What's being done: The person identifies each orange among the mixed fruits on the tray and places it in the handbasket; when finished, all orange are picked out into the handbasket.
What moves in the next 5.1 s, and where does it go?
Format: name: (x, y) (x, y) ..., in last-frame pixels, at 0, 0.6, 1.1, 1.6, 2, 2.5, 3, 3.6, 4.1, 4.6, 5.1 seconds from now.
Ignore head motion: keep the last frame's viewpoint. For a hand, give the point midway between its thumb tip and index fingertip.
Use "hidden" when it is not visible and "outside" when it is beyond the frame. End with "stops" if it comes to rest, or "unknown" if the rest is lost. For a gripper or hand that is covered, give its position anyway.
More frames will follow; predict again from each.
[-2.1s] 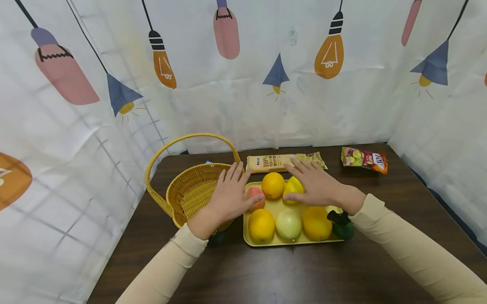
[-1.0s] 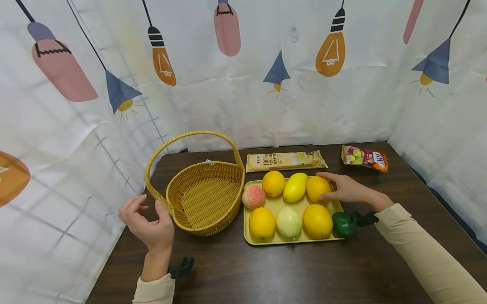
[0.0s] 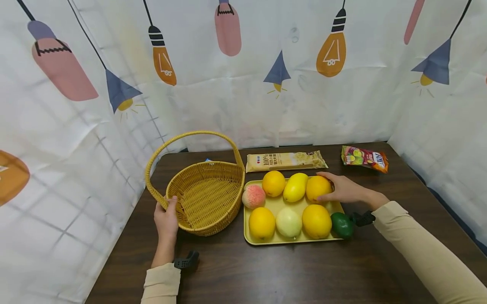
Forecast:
orange: (318, 189) (315, 180) (290, 178) (268, 182) (246, 188) (225, 197) (213, 194) (202, 192) (199, 190) (199, 190) (196, 194)
right hand: (311, 186) (307, 178) (283, 176) (260, 179) (237, 186) (214, 196) (201, 192) (190, 190) (189, 187) (190, 188) (187, 193)

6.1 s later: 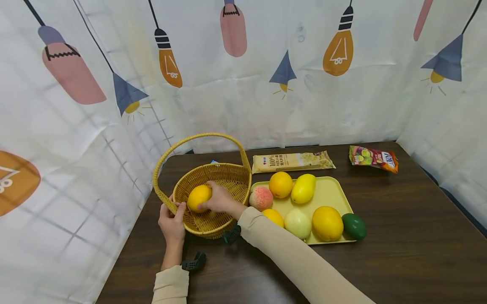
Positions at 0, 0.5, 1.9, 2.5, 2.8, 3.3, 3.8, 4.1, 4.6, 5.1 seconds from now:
orange: (327, 224) (327, 224) (327, 224) (327, 224) (327, 224) (327, 223) (327, 223) (326, 220) (324, 204) (298, 198)
right hand: (192, 195) (194, 194) (292, 205) (315, 206) (314, 212) (315, 220) (315, 224) (315, 220) (316, 202) (291, 194)

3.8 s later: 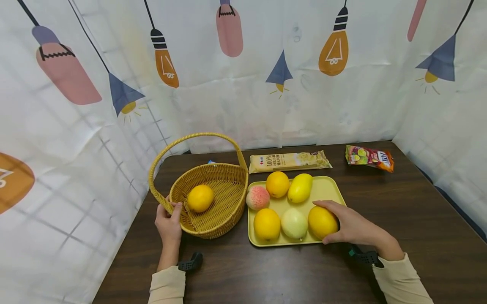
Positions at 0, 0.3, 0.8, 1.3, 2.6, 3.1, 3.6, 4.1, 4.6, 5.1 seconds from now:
orange: (323, 222) (322, 219) (320, 203) (294, 197) (225, 203) (216, 202) (211, 206) (205, 213) (203, 215) (202, 218)
right hand: (312, 223) (311, 219) (312, 201) (287, 193) (212, 201) (202, 200) (196, 206) (192, 212) (191, 217) (190, 220)

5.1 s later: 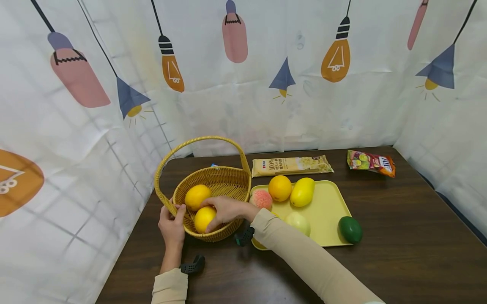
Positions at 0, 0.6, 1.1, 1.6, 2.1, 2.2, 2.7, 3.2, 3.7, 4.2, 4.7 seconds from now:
orange: (267, 229) (267, 229) (267, 229) (267, 229) (267, 229) (267, 229) (270, 227) (271, 229) (271, 231) (269, 225) (267, 211)
right hand: (193, 221) (197, 216) (215, 213) (244, 214) (252, 217) (253, 218) (255, 228) (256, 236) (256, 237) (253, 230) (251, 214)

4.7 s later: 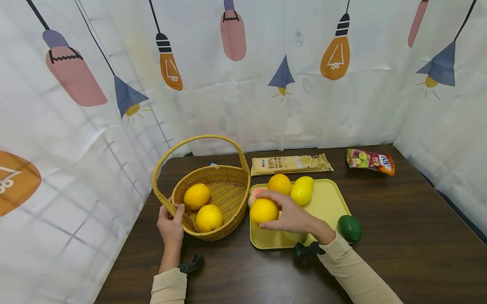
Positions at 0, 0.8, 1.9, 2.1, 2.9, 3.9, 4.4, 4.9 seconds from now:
orange: (264, 212) (245, 194) (225, 187) (221, 187) (218, 186) (217, 191) (220, 191) (223, 191)
right hand: (250, 213) (233, 193) (213, 183) (210, 183) (207, 183) (206, 185) (207, 184) (224, 182)

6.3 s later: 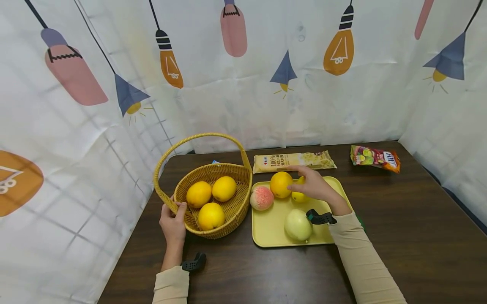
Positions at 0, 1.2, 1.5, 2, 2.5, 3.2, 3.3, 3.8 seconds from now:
orange: (281, 185) (281, 185) (281, 184) (283, 176) (274, 177) (250, 185) (247, 184) (237, 188)
right hand: (280, 178) (272, 184) (271, 184) (274, 175) (263, 177) (238, 184) (235, 184) (225, 187)

